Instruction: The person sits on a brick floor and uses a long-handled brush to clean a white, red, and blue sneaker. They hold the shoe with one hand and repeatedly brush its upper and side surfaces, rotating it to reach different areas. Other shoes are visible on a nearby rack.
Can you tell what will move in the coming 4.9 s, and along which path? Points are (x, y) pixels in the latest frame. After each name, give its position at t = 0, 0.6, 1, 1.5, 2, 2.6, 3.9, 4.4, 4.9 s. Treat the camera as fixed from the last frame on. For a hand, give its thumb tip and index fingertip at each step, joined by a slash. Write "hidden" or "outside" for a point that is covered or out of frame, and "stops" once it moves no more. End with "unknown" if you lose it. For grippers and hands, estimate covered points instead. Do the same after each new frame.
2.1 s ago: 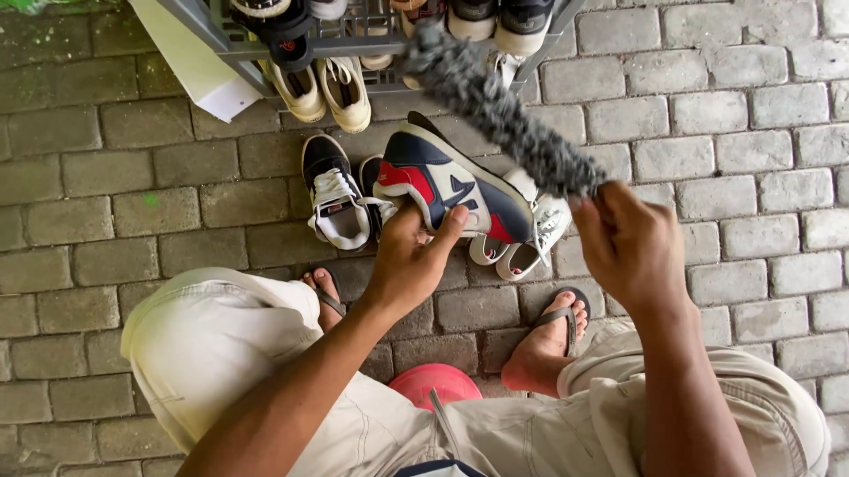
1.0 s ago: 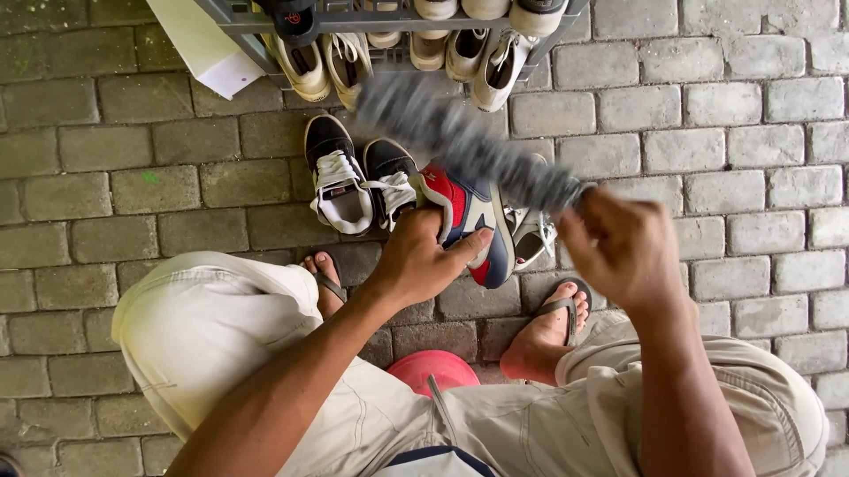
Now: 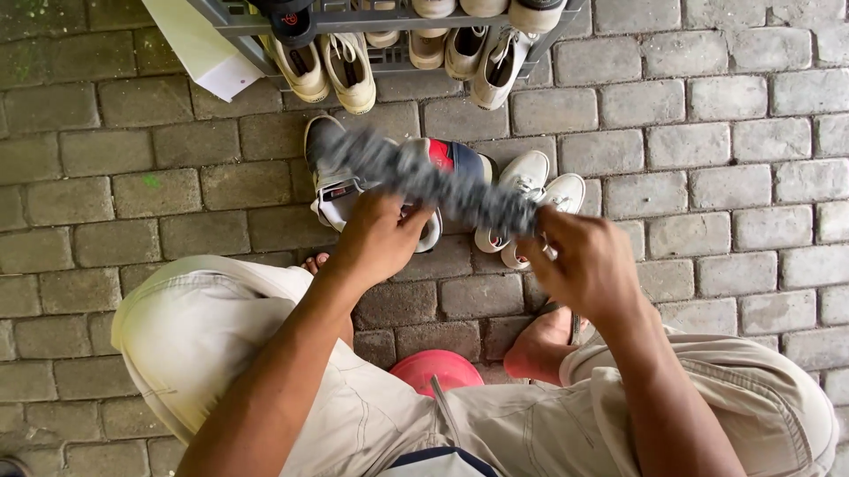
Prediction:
gray fluffy duster brush: (438, 183) (490, 107) (433, 162) (455, 126) (515, 85) (493, 97) (584, 76) (425, 150) (443, 134)
white, red and blue sneaker: (448, 166) (455, 174) (460, 153) (455, 168) (457, 151) (462, 145) (491, 185) (387, 114) (439, 161)
left hand: (427, 210)/(423, 221) (464, 180)/(442, 212) (446, 186)/(431, 210) (452, 197)/(440, 222) (467, 218)/(451, 222) (463, 213)/(466, 199) (476, 203)/(477, 215) (365, 137)/(364, 153) (427, 177)/(436, 192)
right hand: (521, 234)/(554, 254) (554, 200)/(579, 232) (547, 201)/(559, 232) (541, 191)/(559, 219) (570, 173)/(584, 204) (559, 187)/(576, 217) (552, 176)/(554, 228) (511, 219)/(519, 218) (512, 220)/(522, 217)

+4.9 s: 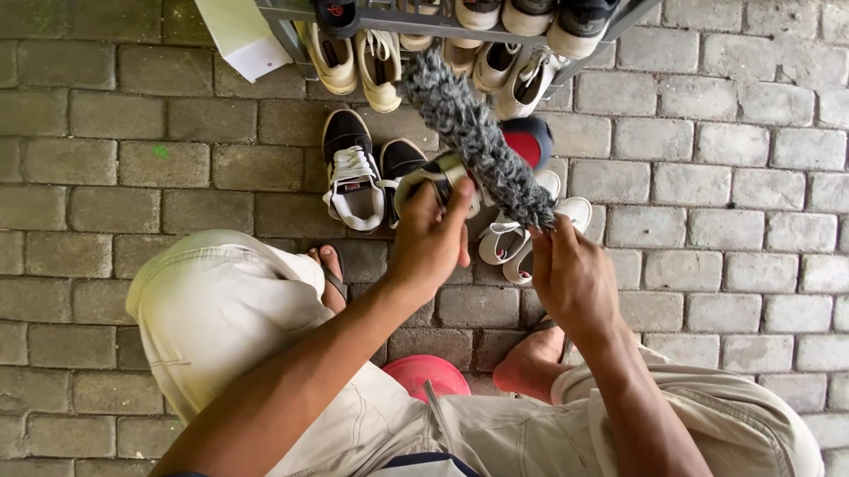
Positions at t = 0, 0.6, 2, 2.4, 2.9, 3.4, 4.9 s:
gray fluffy duster brush: (480, 140) (464, 156) (453, 162) (503, 114) (516, 177) (472, 176) (537, 97)
white, red and blue sneaker: (480, 166) (448, 111) (435, 106) (457, 144) (371, 81) (390, 92) (452, 149)
left hand: (468, 179)/(471, 195) (418, 142)/(416, 151) (401, 135)/(413, 147) (427, 142)/(441, 171) (335, 110)/(365, 120) (349, 125)/(374, 126) (475, 176)/(468, 172)
right hand: (538, 233)/(546, 230) (537, 240)/(546, 242) (523, 243)/(533, 241) (555, 228)/(566, 259) (582, 237)/(597, 252) (556, 234)/(568, 237) (595, 189)/(607, 219)

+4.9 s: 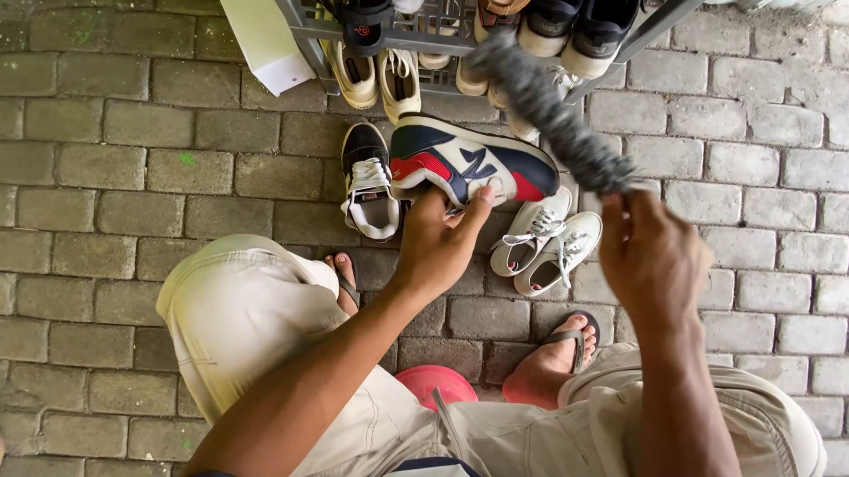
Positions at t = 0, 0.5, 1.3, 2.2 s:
gray fluffy duster brush: (550, 114) (550, 105) (495, 182) (673, 142)
white, red and blue sneaker: (471, 162) (492, 174) (492, 171) (485, 187)
left hand: (493, 186)/(484, 183) (499, 207)/(500, 200) (493, 205)/(488, 199) (498, 227)/(484, 203)
right hand: (607, 201)/(617, 229) (601, 202)/(617, 239) (577, 222)/(602, 254) (723, 238)/(738, 280)

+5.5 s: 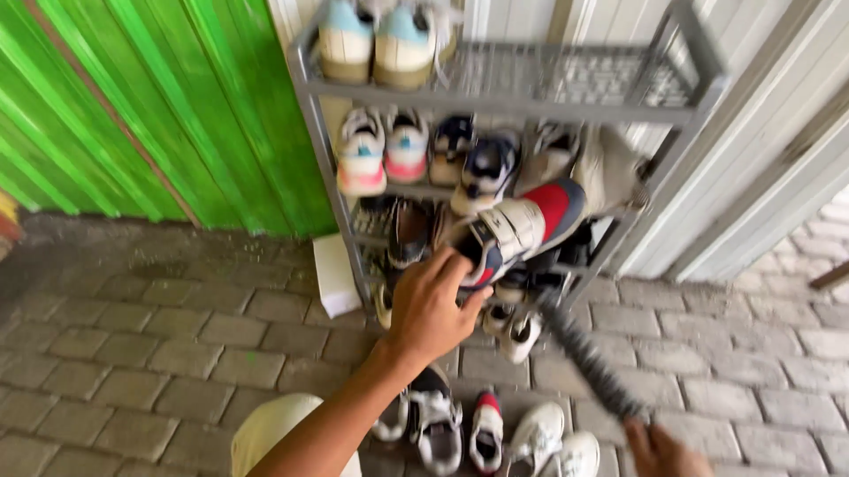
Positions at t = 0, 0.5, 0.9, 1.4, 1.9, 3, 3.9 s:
gray fluffy duster brush: (588, 360) (639, 328) (619, 360) (575, 356) (564, 336) (549, 336) (517, 332)
white, red and blue sneaker: (517, 232) (554, 358) (541, 372) (511, 372) (471, 337) (495, 352) (503, 370)
left hand: (489, 291)/(469, 275) (499, 368)/(498, 367) (497, 399)/(497, 373) (507, 373)/(508, 381) (465, 340)/(470, 366) (503, 384)/(500, 387) (512, 397)/(501, 401)
right hand: (627, 423)/(641, 453) (620, 362)/(645, 412) (578, 378)/(593, 427) (552, 384)/(581, 420) (582, 377)/(595, 393) (583, 389)/(601, 414) (566, 400)/(588, 428)

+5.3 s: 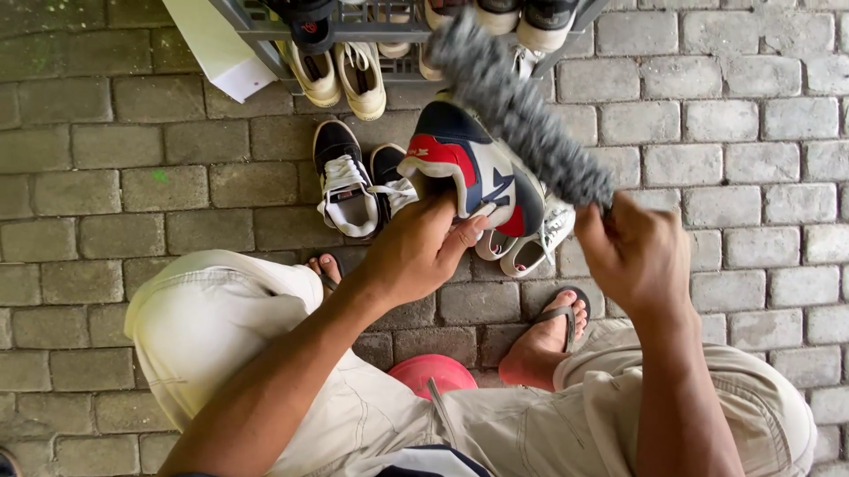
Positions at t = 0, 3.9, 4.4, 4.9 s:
gray fluffy duster brush: (520, 113) (426, 167) (453, 145) (473, 140)
white, red and blue sneaker: (475, 166) (473, 160) (482, 140) (460, 152)
left hand: (481, 216)/(472, 215) (469, 187)/(473, 203) (476, 180)/(474, 178) (461, 176)/(466, 179)
right hand: (584, 207)/(616, 251) (668, 237)/(682, 208) (546, 220)/(563, 201) (564, 214)/(569, 193)

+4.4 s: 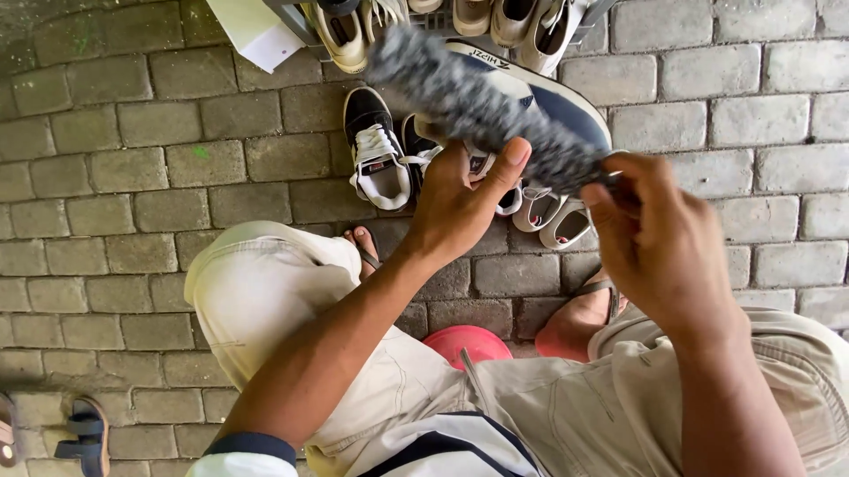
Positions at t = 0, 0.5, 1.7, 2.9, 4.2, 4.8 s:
gray fluffy duster brush: (491, 113) (513, 105) (529, 120) (549, 84) (530, 109) (589, 30)
white, red and blue sneaker: (524, 106) (498, 120) (486, 94) (487, 121) (493, 137) (502, 122)
left hand: (516, 154)/(514, 150) (499, 148)/(505, 151) (489, 152)/(465, 202) (487, 142)/(481, 184) (499, 150)/(486, 193) (498, 151)/(470, 202)
right hand: (595, 195)/(616, 173) (616, 188)/(623, 163) (650, 197)/(646, 169) (645, 173)/(647, 163) (622, 187)/(630, 162) (645, 136)/(674, 114)

